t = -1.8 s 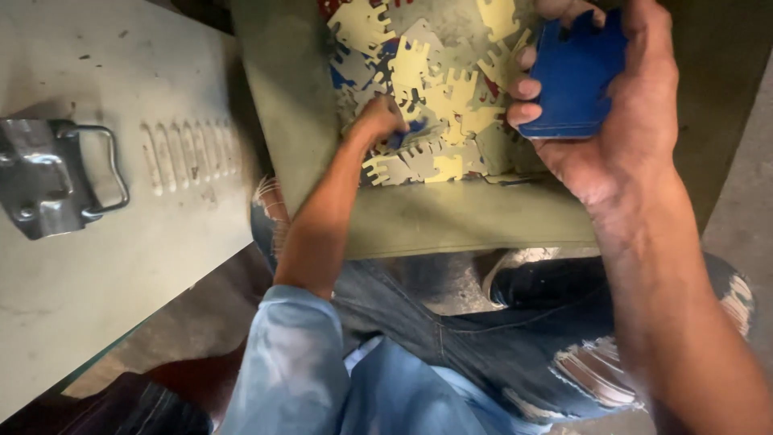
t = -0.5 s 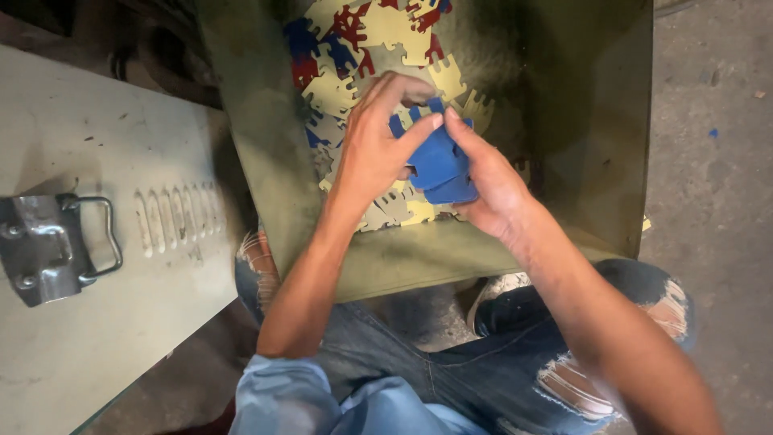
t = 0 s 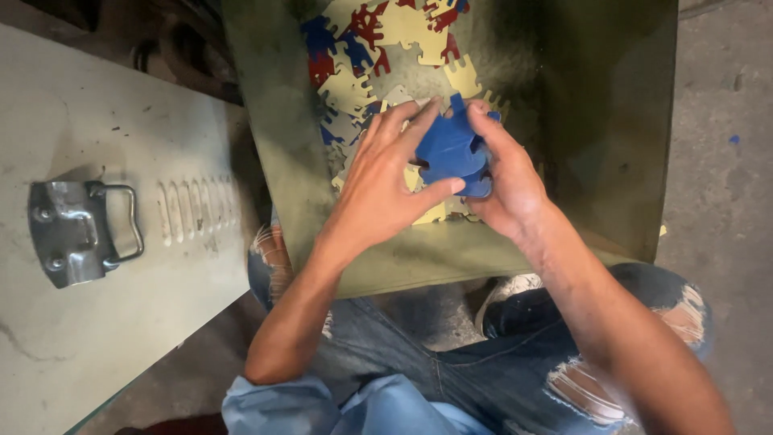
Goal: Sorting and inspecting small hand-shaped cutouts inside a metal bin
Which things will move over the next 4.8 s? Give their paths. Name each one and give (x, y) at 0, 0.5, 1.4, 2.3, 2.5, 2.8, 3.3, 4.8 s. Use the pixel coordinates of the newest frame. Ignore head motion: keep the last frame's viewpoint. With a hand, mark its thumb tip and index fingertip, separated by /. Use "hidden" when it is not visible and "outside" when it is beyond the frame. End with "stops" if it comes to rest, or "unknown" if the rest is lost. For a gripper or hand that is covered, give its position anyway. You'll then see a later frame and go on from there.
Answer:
stack of blue cutouts: (469, 167) (437, 165) (530, 129) (533, 139) (532, 136) (533, 134) (531, 134) (535, 128)
blue cutout: (449, 145) (435, 161) hidden hidden hidden hidden hidden hidden
grey cutout: hidden hidden hidden hidden (361, 117) (377, 127) (387, 130) (405, 133)
left hand: (455, 188)/(437, 101) (382, 160)/(364, 80) (360, 124)/(328, 107) (349, 110)/(345, 108) (355, 105)/(344, 92) (361, 116)/(354, 110) (389, 141)/(364, 109) (378, 136)/(365, 107)
right hand: (478, 115)/(464, 108) (455, 135)/(427, 109) (562, 74)/(516, 64) (567, 90)/(527, 78) (561, 89)/(528, 75) (563, 87)/(529, 70) (559, 89)/(527, 72) (564, 78)/(533, 63)

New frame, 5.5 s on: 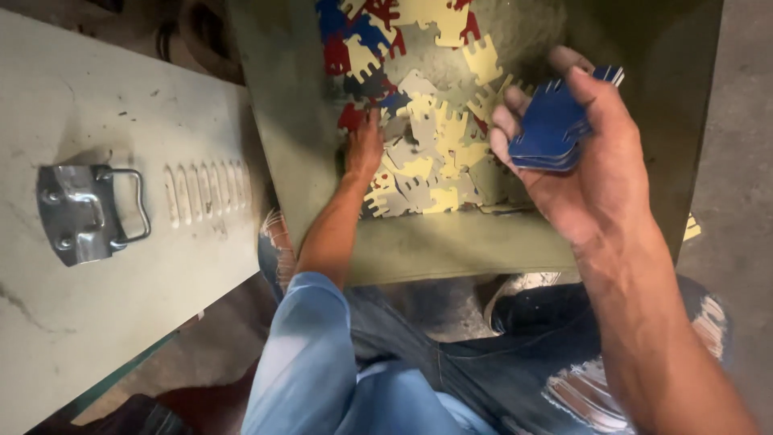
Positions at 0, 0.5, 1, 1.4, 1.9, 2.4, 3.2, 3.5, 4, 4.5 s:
stack of blue cutouts: (552, 124) (555, 118) (557, 115) (562, 117) (559, 129) (580, 125) (524, 128) (513, 133) (511, 139) (515, 134)
blue cutout: hidden (420, 144) (395, 155) (396, 157) (518, 88) (569, 142) hidden hidden hidden hidden
dark blue cutout: hidden hidden hidden hidden hidden hidden (397, 114) (397, 106) (409, 142) (467, 73)
left hand: (379, 136)/(378, 119) (405, 152)/(397, 120) (381, 149)/(383, 118) (382, 160)/(392, 132) (501, 93)/(498, 39) (404, 116)/(387, 82) (388, 120)/(386, 115) (383, 114)/(379, 108) (392, 134)/(390, 131) (438, 110)/(435, 104)
right hand: (577, 84)/(558, 54) (586, 66)/(558, 40) (590, 64)/(561, 38) (598, 64)/(567, 39) (589, 76)/(567, 44) (580, 106)/(588, 54) (555, 85)/(530, 64) (538, 90)/(517, 72) (539, 88)/(516, 72) (550, 88)/(530, 73)

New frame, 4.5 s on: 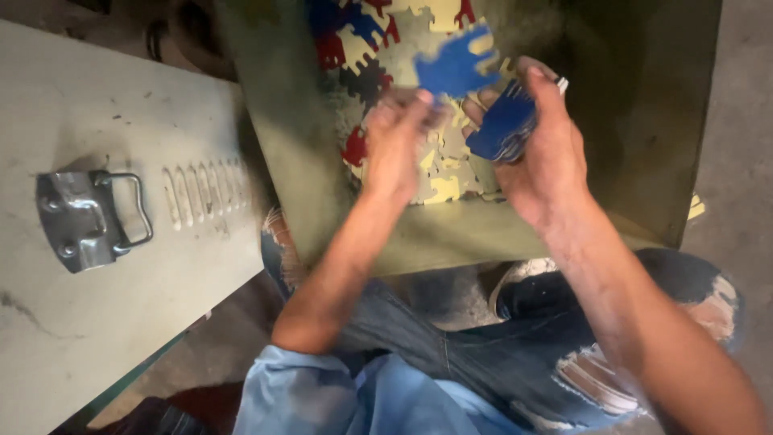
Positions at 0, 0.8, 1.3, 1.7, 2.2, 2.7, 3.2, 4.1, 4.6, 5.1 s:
stack of blue cutouts: (504, 124) (625, 128) (622, 118) (580, 136) (570, 131) (662, 157) (661, 218) (662, 196) (645, 235) (615, 203)
dark blue cutout: (457, 65) (625, 122) (622, 112) hidden hidden hidden hidden hidden hidden hidden
blue cutout: (442, 85) (450, 82) (448, 74) (443, 72) (460, 35) (682, 110) hidden hidden hidden hidden
blue cutout: (361, 24) (361, 24) (361, 24) (361, 24) (361, 24) (361, 24) (367, 10) (672, 172) hidden hidden
blue cutout: hidden hidden hidden hidden hidden hidden hidden (369, 16) outside outside
left hand: (428, 103)/(426, 97) (451, 90)/(438, 59) (448, 89)/(437, 53) (433, 82)/(433, 51) (441, 35)/(436, 16) (462, 9)/outside (378, 27)/outside (555, 32)/(542, 12) (382, 21)/outside (468, 2)/outside
right hand: (536, 78)/(517, 63) (676, 71)/(618, 60) (670, 61)/(606, 52) (610, 98)/(586, 74) (595, 91)/(592, 62) (664, 147)/(700, 84) (642, 210)/(649, 152) (701, 179)/(706, 137) (695, 177)/(635, 173) (670, 151)/(616, 141)

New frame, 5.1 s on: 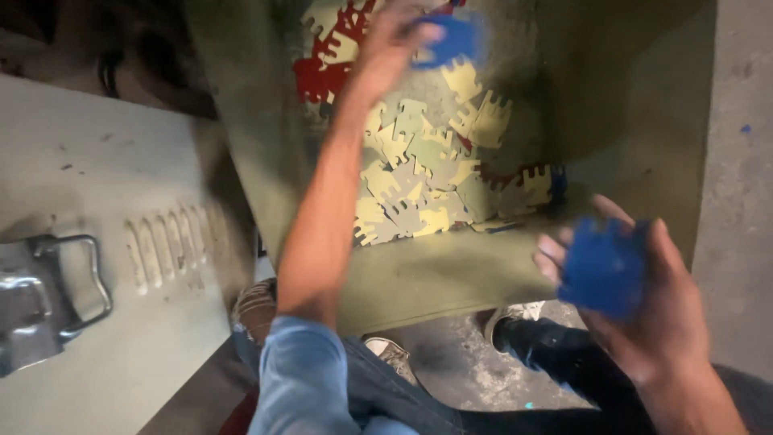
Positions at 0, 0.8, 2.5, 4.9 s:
stack of blue cutouts: (604, 268) (517, 224) (482, 205) hidden
left hand: (429, 43)/(436, 14) (521, 277)/(530, 154) (312, 144)/(312, 119) (438, 216)/(430, 218)
right hand: (660, 216)/(599, 197) (503, 247)/(487, 183) (617, 203)/(450, 80) unknown

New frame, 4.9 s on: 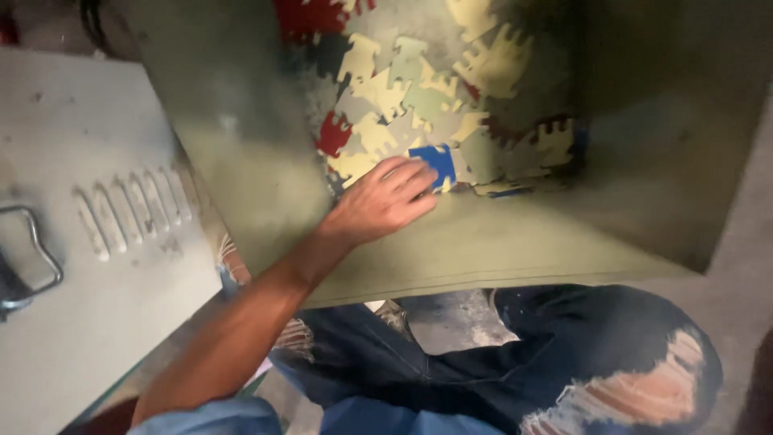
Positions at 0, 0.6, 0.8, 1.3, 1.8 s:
blue cutout: (432, 167) (506, 68) (556, 65) (561, 68) (482, 151)
pale yellow cutout: (469, 124) (469, 124) (462, 127) (451, 131) (446, 150)
left hand: (433, 192)/(425, 193) (411, 136)/(417, 109) (462, 159)/(481, 142) (456, 147)/(461, 137) (430, 160)/(447, 152)

